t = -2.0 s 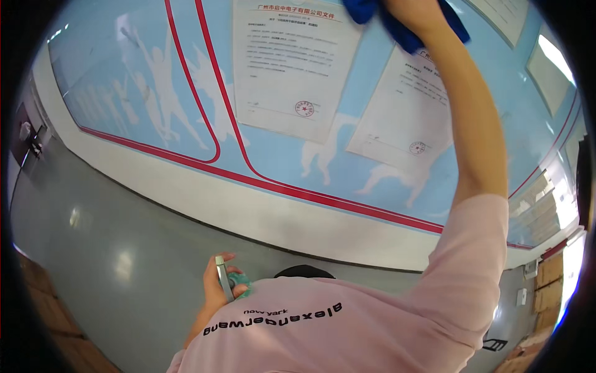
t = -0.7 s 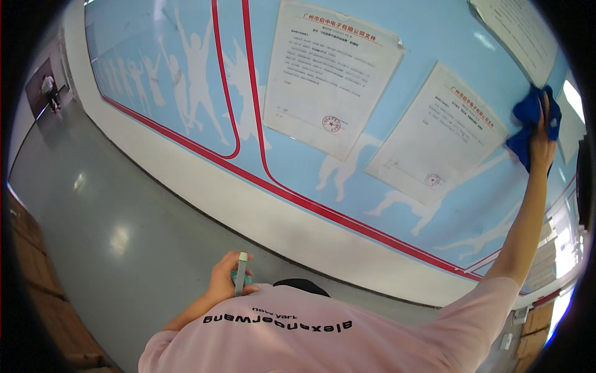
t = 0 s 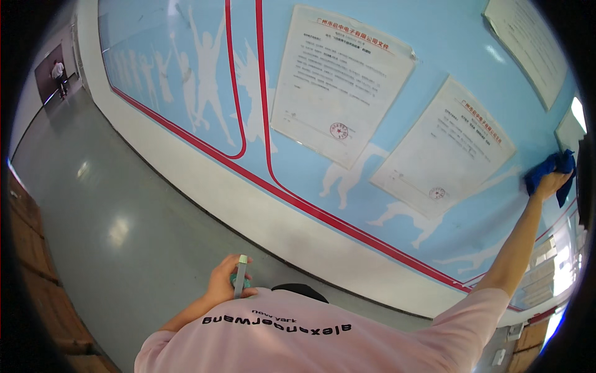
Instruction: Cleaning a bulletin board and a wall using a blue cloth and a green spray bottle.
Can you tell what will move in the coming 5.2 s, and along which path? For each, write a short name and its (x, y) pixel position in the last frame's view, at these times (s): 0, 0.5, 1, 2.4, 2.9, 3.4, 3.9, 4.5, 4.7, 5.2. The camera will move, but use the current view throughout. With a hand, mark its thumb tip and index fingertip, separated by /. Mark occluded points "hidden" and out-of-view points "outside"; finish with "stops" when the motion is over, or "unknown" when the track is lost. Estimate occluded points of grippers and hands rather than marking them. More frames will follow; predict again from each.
blue cloth: (550, 174) (536, 191) (491, 232) (541, 204) (459, 260) (447, 244) (519, 191) (456, 217) (426, 244) (497, 231)
green spray bottle: (240, 278) (239, 279) (249, 275) (254, 280) (286, 280) (306, 287) (307, 306) (294, 358) outside outside
left hand: (259, 294)/(248, 262) (257, 295)/(248, 264) (263, 293)/(259, 262) (275, 296)/(263, 265) (299, 298)/(297, 266) (319, 304)/(316, 275) (323, 319)/(312, 288) (314, 367)/(286, 336) outside/(292, 358) outside/(316, 364)
right hand: (557, 161)/(567, 157) (542, 183)/(553, 182) (495, 227)/(510, 220) (551, 196)/(559, 193) (463, 257)/(481, 254) (438, 242)/(458, 229) (526, 171)/(542, 151) (439, 216)/(450, 194) (417, 242)/(416, 228) (496, 228)/(499, 212)

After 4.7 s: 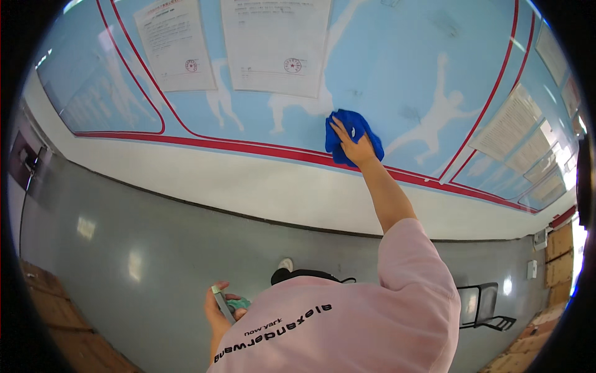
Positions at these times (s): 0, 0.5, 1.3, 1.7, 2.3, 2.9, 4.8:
blue cloth: (353, 137) (428, 92) (505, 71) (452, 134) (435, 179) (480, 193) (543, 105)
green spray bottle: (230, 305) (256, 309) (343, 253) (339, 253) (349, 248) (373, 236) (448, 266)
left hand: (251, 312)/(225, 286) (278, 316)/(249, 290) (360, 264)/(349, 236) (357, 262)/(341, 236) (362, 256)/(350, 230) (379, 228)/(369, 225) (452, 267)/(443, 255)
right hand: (343, 139)/(330, 123) (426, 89)/(415, 67) (507, 57)/(518, 48) (443, 134)/(454, 113) (433, 182)/(445, 169) (485, 187)/(488, 187) (544, 101)/(545, 85)

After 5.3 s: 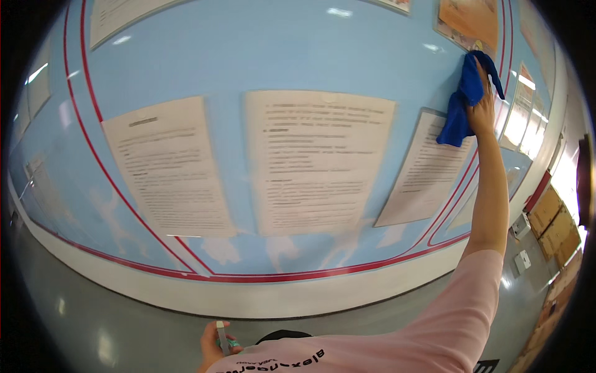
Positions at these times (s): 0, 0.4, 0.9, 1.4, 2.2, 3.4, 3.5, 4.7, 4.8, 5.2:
blue cloth: (469, 96) (494, 120) (431, 222) (364, 258) (400, 99) (252, 100) (257, 118) (130, 209) (113, 173) (139, 81)
green spray bottle: (226, 341) (234, 337) (235, 341) (230, 346) (216, 353) (191, 369) (190, 370) outside outside outside
left hand: (239, 348)/(225, 326) (242, 335)/(232, 321) (242, 339)/(237, 326) (242, 356)/(229, 330) (227, 364)/(212, 338) outside/(184, 356) outside/(184, 356) outside outside outside/(163, 368)
right hand: (465, 85)/(473, 62) (492, 112)/(495, 105) (431, 215)/(444, 207) (357, 253)/(373, 244) (393, 74)/(414, 48) (239, 95)/(229, 50) (246, 116)/(229, 71) (123, 209)/(107, 205) (106, 176)/(86, 165) (126, 72)/(106, 63)

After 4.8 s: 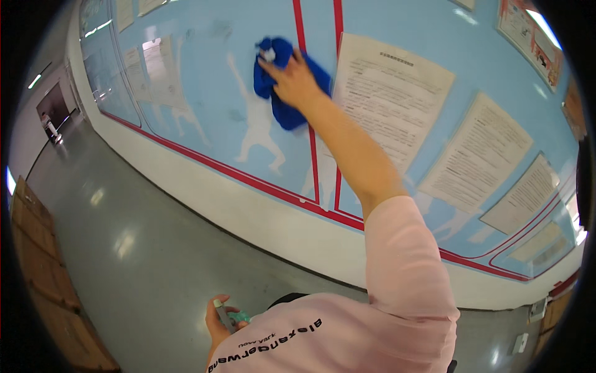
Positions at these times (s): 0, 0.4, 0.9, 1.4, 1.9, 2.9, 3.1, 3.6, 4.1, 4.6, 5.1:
blue cloth: (289, 82) (385, 26) (538, 122) (573, 171) (519, 234) (550, 213) (552, 210) (558, 219) (535, 249) (518, 262) (504, 273)
green spray bottle: (231, 317) (249, 307) (302, 288) (355, 290) (354, 339) (439, 334) (469, 318) (493, 307) (491, 300) (491, 299) (498, 297)
left hand: (250, 322)/(225, 299) (268, 313)/(245, 288) (306, 283)/(301, 270) (357, 280)/(355, 274) (359, 342)/(354, 322) (440, 338)/(442, 320) (473, 320)/(470, 304) (499, 311)/(489, 296) (495, 305)/(489, 290) (491, 306)/(492, 291) (500, 303)/(497, 288)
right hand: (276, 82)/(259, 63) (376, 12)/outside (536, 117)/(537, 90) (574, 162)/(580, 157) (519, 231)/(533, 227) (545, 205)/(559, 194) (549, 209)/(553, 197) (554, 223)/(554, 212) (531, 245)/(537, 238) (513, 263)/(523, 252) (500, 274)/(509, 263)

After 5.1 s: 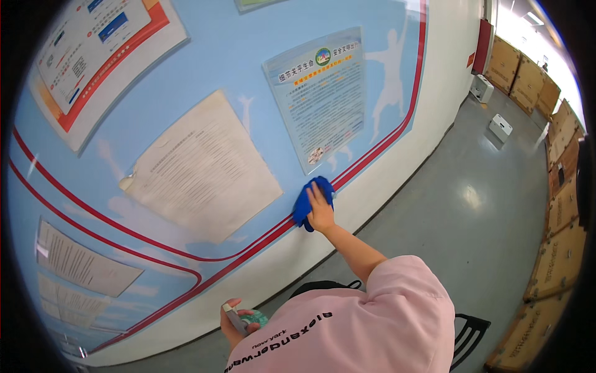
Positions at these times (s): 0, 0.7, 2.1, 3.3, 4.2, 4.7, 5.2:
blue cloth: (314, 202) (382, 62) (402, 28) (418, 43) hidden hidden hidden
green spray bottle: (244, 320) (259, 307) (358, 192) (410, 179) (393, 214) (383, 222) (382, 210)
left hand: (262, 319)/(238, 303) (276, 305)/(250, 290) (372, 205)/(361, 179) (424, 181)/(405, 171) (396, 211)/(385, 209) (385, 214)/(373, 213) (391, 211)/(377, 209)
right hand: (309, 210)/(304, 187) (373, 53)/(386, 40) (394, 10)/outside (411, 48)/(405, 25) unknown

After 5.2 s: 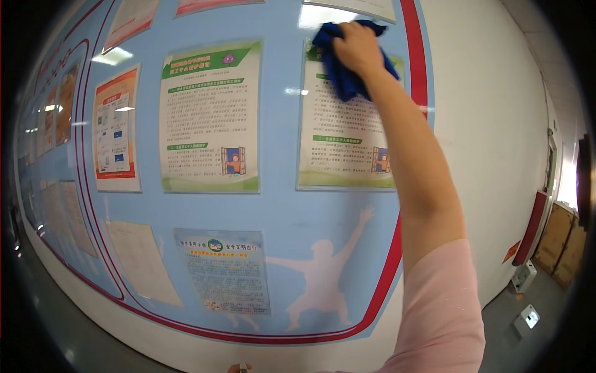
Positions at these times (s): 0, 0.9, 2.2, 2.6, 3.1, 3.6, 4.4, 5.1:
blue cloth: (354, 58) (407, 55) (363, 311) (327, 251) (316, 19) (217, 43) (282, 36) (276, 51)
green spray bottle: (243, 369) hidden outside outside outside outside outside hidden
left hand: outside/(245, 367) outside/(250, 367) outside outside outside outside outside outside
right hand: (337, 39)/(337, 26) (400, 41)/(398, 27) (356, 316)/(360, 296) (321, 254)/(298, 247) (307, 8)/outside (192, 43)/(193, 29) (276, 26)/(272, 10) (266, 39)/(259, 25)

